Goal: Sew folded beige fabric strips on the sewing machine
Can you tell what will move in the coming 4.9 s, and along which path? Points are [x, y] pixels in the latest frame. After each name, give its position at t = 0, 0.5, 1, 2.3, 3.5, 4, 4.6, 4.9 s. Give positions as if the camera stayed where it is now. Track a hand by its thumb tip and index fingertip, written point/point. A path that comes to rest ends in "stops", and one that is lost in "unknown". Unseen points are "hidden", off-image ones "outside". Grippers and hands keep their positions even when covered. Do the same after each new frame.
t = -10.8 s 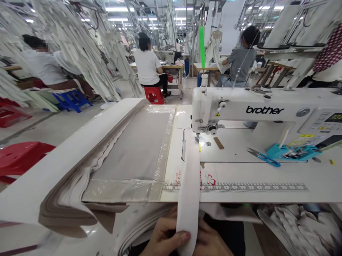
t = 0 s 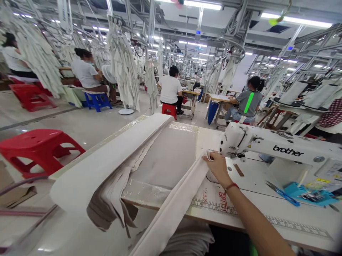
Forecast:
folded beige fabric strip: [170, 208] [154, 209] [185, 187] [200, 182] [197, 183] [200, 182] [198, 175] [178, 169]
right hand: [202, 155]/[206, 161] [196, 154]/[200, 155] [237, 193]/[239, 185] [257, 205]/[256, 206] [247, 215]/[243, 214] [250, 227]/[245, 231] [241, 209]/[237, 208] [229, 185]/[228, 191]

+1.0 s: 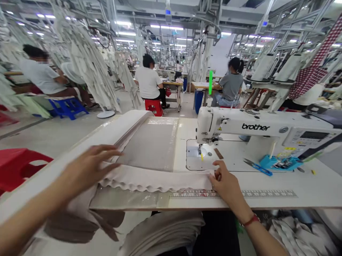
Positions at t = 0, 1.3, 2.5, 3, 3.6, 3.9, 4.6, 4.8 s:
folded beige fabric strip: [155, 180] [167, 172] [161, 174] [160, 173] [158, 165] [147, 163] [151, 157] [153, 155]
left hand: [138, 160]/[139, 157] [210, 181]/[208, 179] [212, 200]/[212, 202] [207, 186]/[208, 193] [203, 166]/[210, 167] [198, 156]/[197, 158] stops
right hand: [213, 174]/[214, 167] [230, 182]/[229, 183] [217, 194]/[215, 193] [216, 204]/[212, 209] [211, 189]/[207, 189] [205, 169]/[205, 174] [208, 171]/[201, 168] [204, 173]/[197, 166]

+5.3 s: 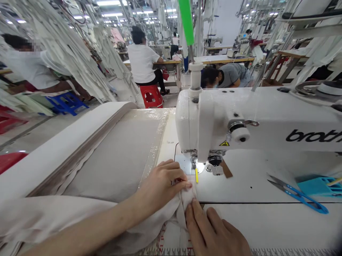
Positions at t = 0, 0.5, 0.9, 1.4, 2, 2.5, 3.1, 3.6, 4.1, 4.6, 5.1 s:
folded beige fabric strip: [85, 207] [80, 213] [85, 209] [74, 200] [80, 190] [68, 194] [73, 196] [69, 198] [72, 199] [85, 193] [84, 189]
left hand: [189, 180]/[184, 186] [188, 184]/[186, 192] [185, 182]/[186, 181] [183, 172]/[181, 170] [191, 161]/[186, 162] [187, 165]/[188, 170] [183, 184]/[188, 189] [185, 178]/[182, 188] [185, 185]/[189, 190] [183, 189]/[193, 193] [186, 179]/[195, 180]
right hand: [199, 226]/[188, 206] [199, 229]/[188, 209] [197, 225]/[187, 208] [189, 209]/[183, 192] [187, 193]/[187, 182] [197, 201]/[188, 184] [211, 191]/[198, 187] [201, 215]/[189, 197] [198, 217]/[188, 201] [198, 214]/[192, 207] [212, 206]/[191, 188]

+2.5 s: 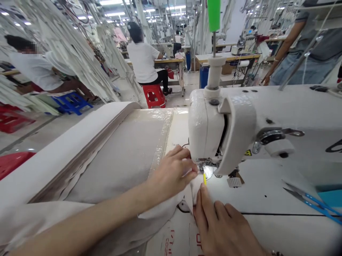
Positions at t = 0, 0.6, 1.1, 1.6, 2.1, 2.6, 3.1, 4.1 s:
folded beige fabric strip: [67, 208] [72, 211] [68, 213] [71, 214] [85, 207] [84, 203] [80, 206] [51, 214]
left hand: [195, 171]/[196, 176] [193, 194]/[197, 199] [195, 187]/[191, 198] [194, 195]/[199, 201] [193, 201]/[205, 206] [196, 189]/[205, 189] [192, 189]/[202, 193] [173, 172]/[167, 168]
right hand: [208, 214]/[197, 193] [226, 204]/[209, 198] [213, 230]/[199, 208] [210, 231]/[197, 212] [209, 228]/[202, 219] [225, 218]/[200, 198] [233, 203]/[206, 185] [215, 195]/[195, 186]

